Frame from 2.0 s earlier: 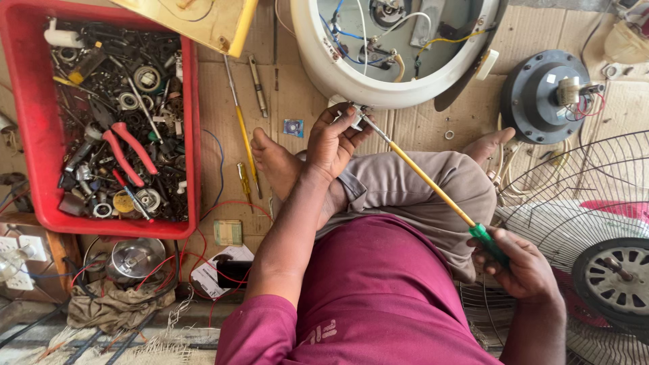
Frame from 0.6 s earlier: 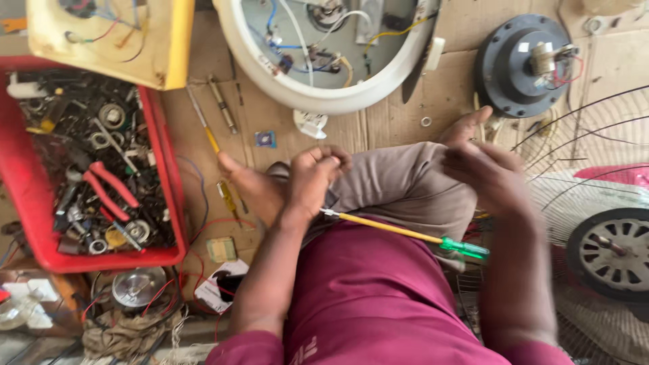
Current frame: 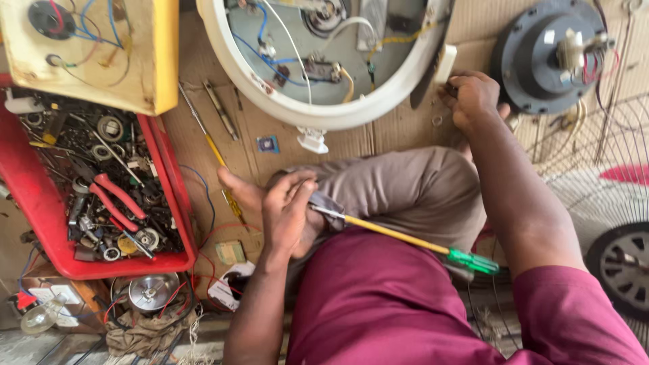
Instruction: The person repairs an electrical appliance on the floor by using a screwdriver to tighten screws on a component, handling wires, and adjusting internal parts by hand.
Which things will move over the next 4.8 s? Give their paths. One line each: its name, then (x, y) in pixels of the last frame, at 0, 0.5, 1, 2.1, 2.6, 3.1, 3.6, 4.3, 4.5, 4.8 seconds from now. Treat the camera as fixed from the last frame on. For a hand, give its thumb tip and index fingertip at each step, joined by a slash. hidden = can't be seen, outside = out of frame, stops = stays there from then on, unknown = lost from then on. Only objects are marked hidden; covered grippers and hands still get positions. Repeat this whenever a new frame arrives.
left hand: (313, 184)/(316, 173) (303, 177)/(302, 165) (298, 177)/(297, 167) (355, 221)/(360, 224) (349, 207)/(352, 207) (351, 209)/(354, 207) (352, 204)/(356, 203) (351, 206)/(358, 208) (352, 213)/(359, 214) (347, 216)/(356, 216)
right hand: (452, 75)/(450, 71) (424, 94)/(433, 86) (422, 95)/(434, 94) (370, 222)/(370, 215) (376, 211)/(372, 203) (382, 209)/(374, 203) (367, 209)/(363, 206) (369, 213)/(365, 210) (371, 218)/(365, 212) (366, 220)/(361, 212)

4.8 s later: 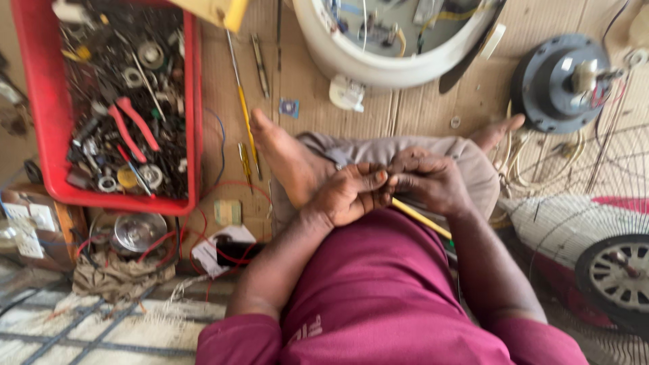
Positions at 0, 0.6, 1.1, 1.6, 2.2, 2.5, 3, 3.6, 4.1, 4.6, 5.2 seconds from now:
left hand: (379, 173)/(388, 175) (383, 180)/(392, 178) (378, 166)/(386, 166) (382, 179)/(389, 178) (382, 179)/(380, 173) (374, 165)/(366, 160) (354, 87)/(357, 82) (359, 74)/(365, 77) (359, 77)/(365, 77) (344, 85)/(341, 81) (356, 87)/(354, 81)
right hand: (395, 182)/(392, 173) (398, 187)/(392, 173) (396, 173)/(393, 166) (396, 190)/(395, 181) (395, 186)/(391, 179) (388, 171)/(387, 167) (380, 103)/(377, 101) (375, 80)/(371, 83) (371, 78)/(371, 83) (368, 78)/(367, 82) (381, 80)/(383, 83)

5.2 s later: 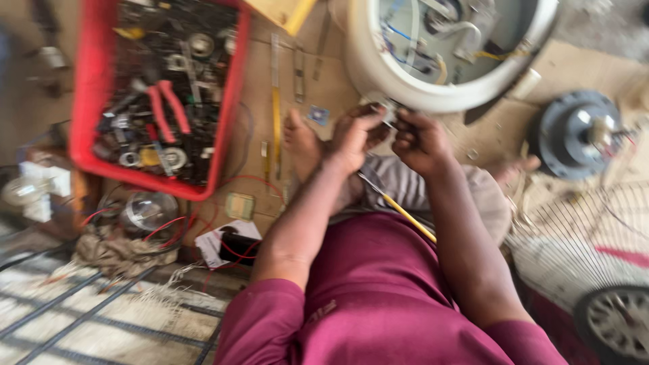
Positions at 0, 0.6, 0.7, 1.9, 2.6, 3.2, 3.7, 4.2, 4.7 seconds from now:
left hand: (381, 113)/(380, 108) (376, 114)/(378, 114) (377, 114)/(377, 114) (388, 118)/(385, 112) (386, 117)/(384, 112) (392, 117)/(390, 110) (400, 120)/(398, 116) (402, 118)/(403, 112) (401, 116)/(403, 115)
right hand: (405, 111)/(406, 113) (402, 113)/(403, 115) (402, 113)/(404, 116) (409, 111)/(407, 110) (406, 110)/(404, 110) (412, 112)/(410, 108) (421, 111)/(419, 111) (426, 112)/(425, 109) (453, 199)/(455, 188)

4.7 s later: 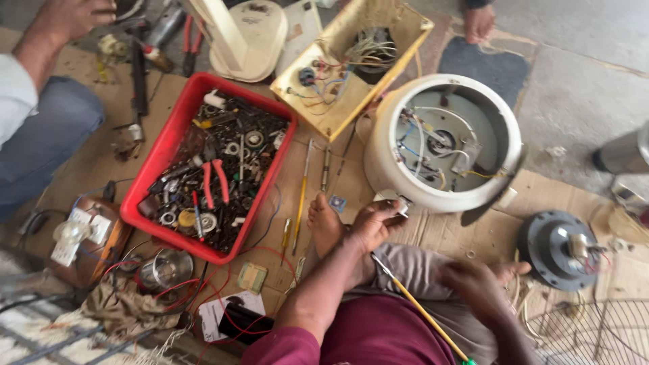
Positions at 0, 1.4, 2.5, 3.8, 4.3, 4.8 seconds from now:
long yellow screwdriver with green handle: (426, 315) (469, 266) (474, 266) (478, 273) (486, 282) (494, 280)
left hand: (396, 204)/(397, 203) (383, 197)/(385, 196) (386, 201)/(387, 199) (386, 198)/(382, 197) stops
right hand: (444, 277)/(445, 268) (526, 342)/(528, 317) (524, 338)/(532, 315) (507, 315)/(499, 322) (494, 319)/(491, 318) (494, 318)/(494, 312)

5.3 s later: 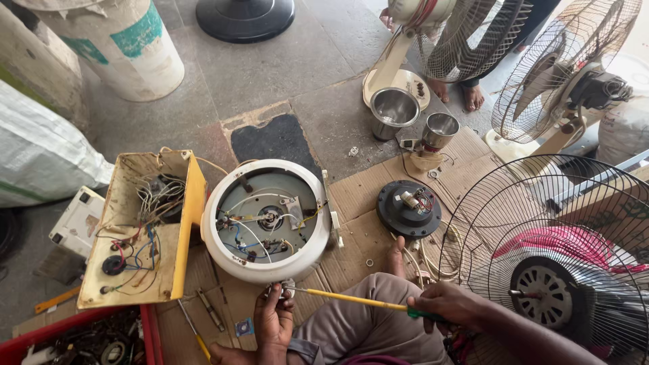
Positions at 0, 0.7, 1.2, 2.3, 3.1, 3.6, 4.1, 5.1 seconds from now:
long yellow screwdriver with green handle: (369, 302) (368, 292) (370, 298) (359, 303) (365, 306) (373, 308) (376, 304) outside
left hand: (277, 287)/(276, 284) (275, 287)/(275, 283) (275, 285)/(274, 285) (277, 306)/(278, 302) (276, 304)/(275, 296) (274, 304)/(271, 295) (275, 309)/(273, 302) (234, 247)/(240, 255)
right hand: (413, 305)/(418, 314) (411, 307)/(409, 282) (414, 312)/(414, 313) (428, 319)/(419, 301) (441, 319)/(429, 304) (450, 318)/(444, 313) (444, 305)/(439, 301) (422, 362)/(418, 354)

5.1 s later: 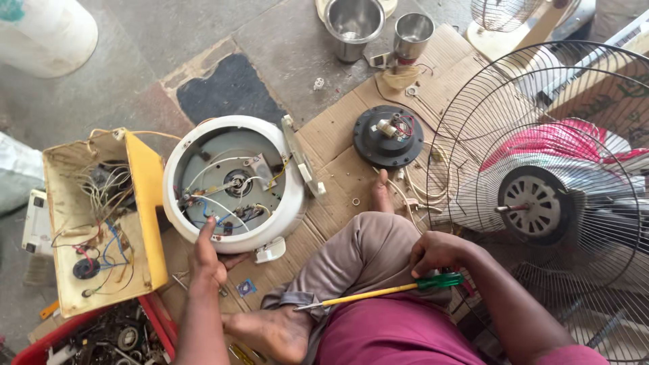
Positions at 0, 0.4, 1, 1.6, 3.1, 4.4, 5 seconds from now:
white round rice cooker with exposed wiring: (234, 185) (231, 193) (222, 186) (222, 191) (213, 192) stops
left hand: (213, 218)/(225, 222) (210, 233)/(221, 235) (218, 220)/(226, 216) (232, 225)/(245, 216) (284, 264)/(281, 260) (281, 264)/(276, 257) (280, 248)/(282, 248)
right hand: (419, 275)/(415, 268) (404, 266)/(400, 256) (363, 235)/(356, 219) (352, 220)/(348, 208) (355, 208)/(347, 199) (295, 193)/(292, 191) (298, 220)/(296, 214)

